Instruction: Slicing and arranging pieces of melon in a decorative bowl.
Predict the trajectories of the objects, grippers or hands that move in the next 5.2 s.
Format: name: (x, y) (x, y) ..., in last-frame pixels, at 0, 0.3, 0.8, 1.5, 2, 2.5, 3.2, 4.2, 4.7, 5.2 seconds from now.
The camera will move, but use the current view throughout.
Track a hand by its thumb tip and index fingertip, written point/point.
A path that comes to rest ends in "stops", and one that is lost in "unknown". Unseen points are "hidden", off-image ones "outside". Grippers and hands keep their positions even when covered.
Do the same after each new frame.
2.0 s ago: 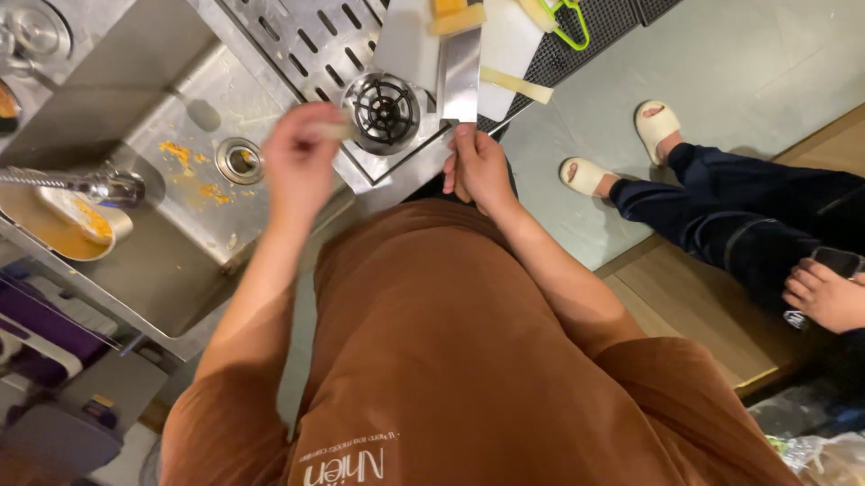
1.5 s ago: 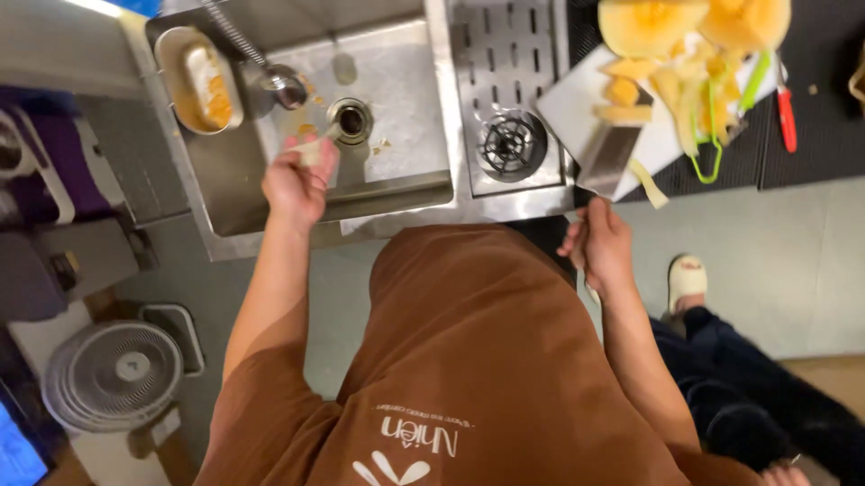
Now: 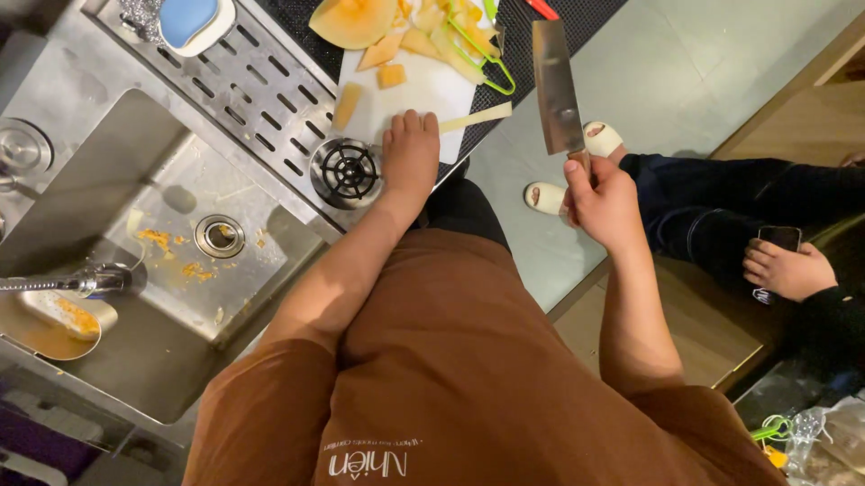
cleaver with wooden handle: (558, 94) (556, 109) (465, 152) (394, 166) (344, 177) stops
yellow melon rind strip: (476, 117) (470, 115) (298, 153) (428, 120) (500, 98) (350, 165) (267, 271) (290, 203) (405, 139) (502, 86)
oblong melon slice: (347, 105) (347, 105) (347, 105) (347, 105) (347, 105) (347, 105) hidden (341, 80) (360, 99) (360, 99)
left hand: (432, 133)/(426, 125) (435, 141)/(432, 138) (281, 171)/(272, 156) (389, 141)/(395, 115) (469, 155)/(471, 123) (310, 218)/(311, 206) (225, 312)/(224, 301) (252, 258)/(253, 236) (398, 193)/(401, 177) (516, 125)/(506, 102)
right hand: (568, 167)/(566, 183) (569, 178)/(574, 176) (516, 174)/(516, 152) (452, 174)/(448, 148) (495, 132)/(505, 119) (299, 179)/(315, 168) (260, 143)/(259, 123) (329, 119)/(345, 100) (423, 207)/(424, 192) (564, 117)/(567, 100)

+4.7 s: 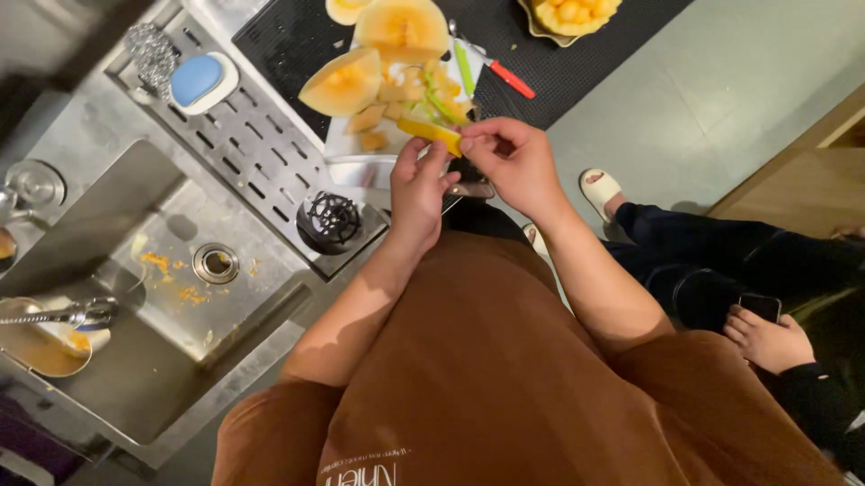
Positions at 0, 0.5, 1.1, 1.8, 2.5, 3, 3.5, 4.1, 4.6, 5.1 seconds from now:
yellow melon rind strip: (430, 134) (547, 70) outside outside outside outside outside outside outside outside
left hand: (438, 138)/(437, 134) (545, 70)/(532, 63) outside outside outside outside outside outside outside (608, 10)/outside
right hand: (462, 145)/(464, 131) (584, 67)/(586, 54) outside outside outside outside outside outside outside outside

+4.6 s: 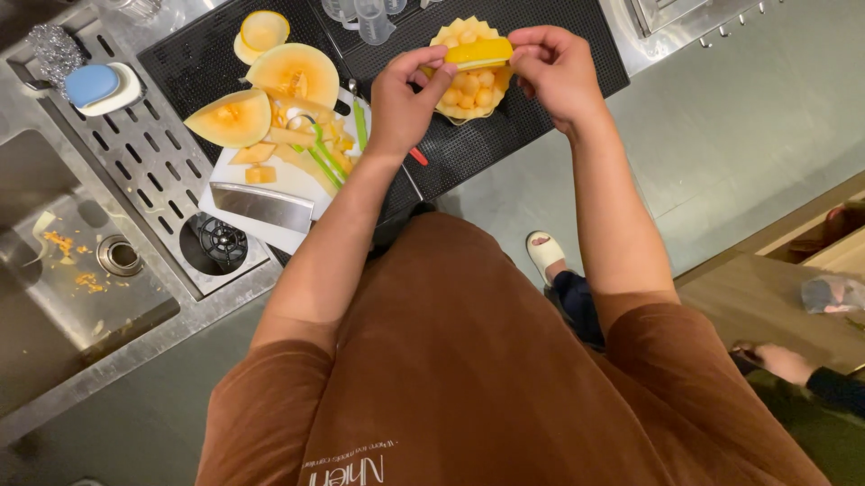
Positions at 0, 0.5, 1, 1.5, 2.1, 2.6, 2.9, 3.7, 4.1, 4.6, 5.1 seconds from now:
yellow melon rind strip: (478, 51) (495, 115) (490, 127) (481, 136) (465, 139) (463, 137) (480, 124) (473, 102) (470, 100) (462, 112) (474, 124)
left hand: (451, 74)/(446, 55) (472, 136)/(476, 101) (466, 155)/(476, 120) (487, 151)/(484, 114) (478, 142)/(474, 120) (472, 146)/(478, 123) (466, 130)/(477, 105) (463, 100)/(480, 100) (472, 123)/(480, 101) (462, 133)/(477, 96) (468, 132)/(475, 115)
right hand: (517, 62)/(513, 43) (526, 104)/(514, 94) (529, 124)/(507, 106) (511, 127)/(508, 113) (497, 138)/(491, 121) (497, 137)/(491, 131) (507, 123)/(497, 117) (506, 113)/(496, 92) (502, 105)/(500, 88) (498, 118)/(498, 100) (512, 127)/(507, 111)

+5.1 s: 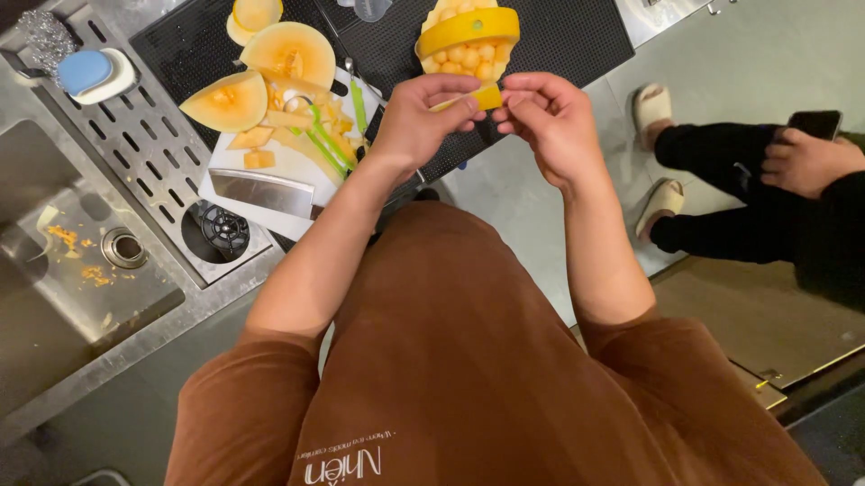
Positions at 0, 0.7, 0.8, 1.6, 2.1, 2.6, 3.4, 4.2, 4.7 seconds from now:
yellow melon rind strip: (476, 99) (477, 102) (479, 96) (474, 63) (482, 51) (515, 44) (491, 72) stops
left hand: (470, 106)/(476, 89) (472, 108)/(479, 94) (468, 105)/(471, 85) (446, 77)/(444, 64) (436, 80)/(435, 50) (521, 114)/(518, 101) (488, 77)/(497, 90) (468, 98)/(466, 103) (468, 89)/(446, 78)
right hand: (514, 99)/(509, 83) (503, 103)/(500, 104) (509, 92)/(504, 93) (512, 55)/(510, 65) (522, 47)/(519, 58) (560, 40)/(557, 54) (551, 57)/(541, 53) (527, 84)/(519, 65) (523, 85)/(518, 67)

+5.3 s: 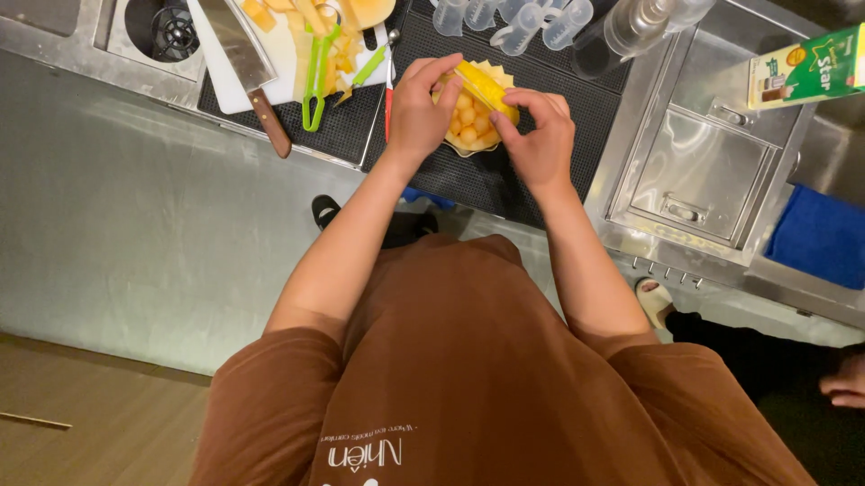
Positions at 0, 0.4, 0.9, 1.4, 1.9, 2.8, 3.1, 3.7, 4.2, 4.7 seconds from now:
cleaver with wooden handle: (242, 50) (242, 50) (242, 50) (242, 50) (242, 50) (242, 50) (242, 50) (242, 50) (242, 50) outside
yellow melon rind strip: (485, 88) (484, 86) (483, 84) (482, 85) (479, 82) (461, 101) (433, 109) (226, 76) (108, 43) (133, 53)
left hand: (456, 83)/(459, 61) (451, 87)/(454, 55) (450, 81)/(452, 57) (453, 79)/(453, 60) (449, 78)/(448, 58) (440, 77)/(434, 58) (408, 88)/(400, 69) (206, 72)/(181, 44) (93, 36)/outside (109, 15)/(126, 14)
right hand: (498, 120)/(507, 102) (496, 119)/(506, 99) (495, 119)/(508, 94) (496, 119)/(508, 97) (497, 113)/(508, 91) (487, 133)/(494, 112) (443, 145)/(459, 114) (288, 120)/(303, 94) (139, 69)/(144, 41) (202, 79)/(207, 74)

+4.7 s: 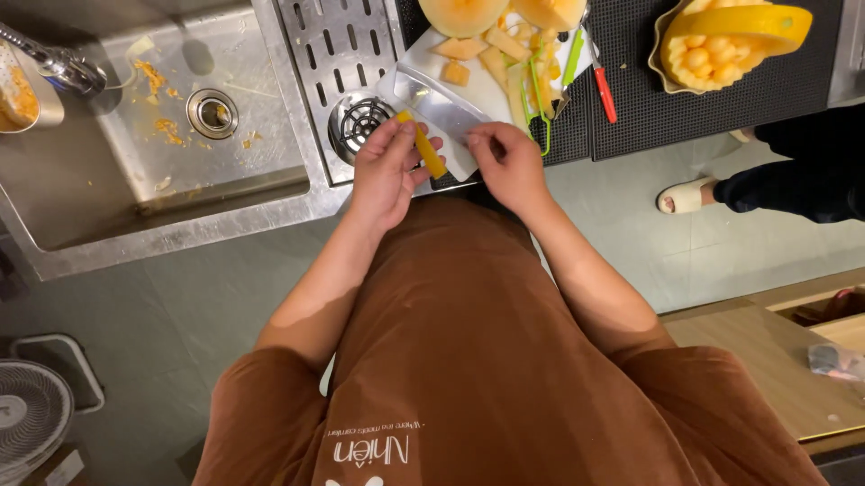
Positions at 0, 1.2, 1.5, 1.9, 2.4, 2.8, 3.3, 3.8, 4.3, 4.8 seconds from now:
cleaver with wooden handle: (441, 111) (485, 158) (495, 163) (485, 169) (453, 160) (447, 152) (447, 155) (444, 153) (444, 143) (449, 137)
yellow melon rind strip: (423, 146) (411, 148) (414, 146) (417, 148) (430, 159) (427, 155) (427, 156) (430, 156) (432, 149) (445, 145)
left hand: (408, 126)/(411, 119) (409, 134)/(407, 131) (412, 143)/(409, 128) (417, 142)/(409, 136) (431, 154)/(406, 140) (427, 150)/(411, 150) (428, 155)/(413, 158) (429, 152)/(416, 169) (433, 146)/(420, 150) (443, 138)/(407, 124)
right hand: (469, 144)/(471, 138) (522, 205)/(517, 179) (532, 207)/(525, 184) (522, 215)/(517, 187) (484, 205)/(480, 177) (474, 196)/(472, 170) (475, 196)/(472, 170) (474, 189)/(469, 164) (464, 185)/(462, 160) (476, 177)/(481, 149)

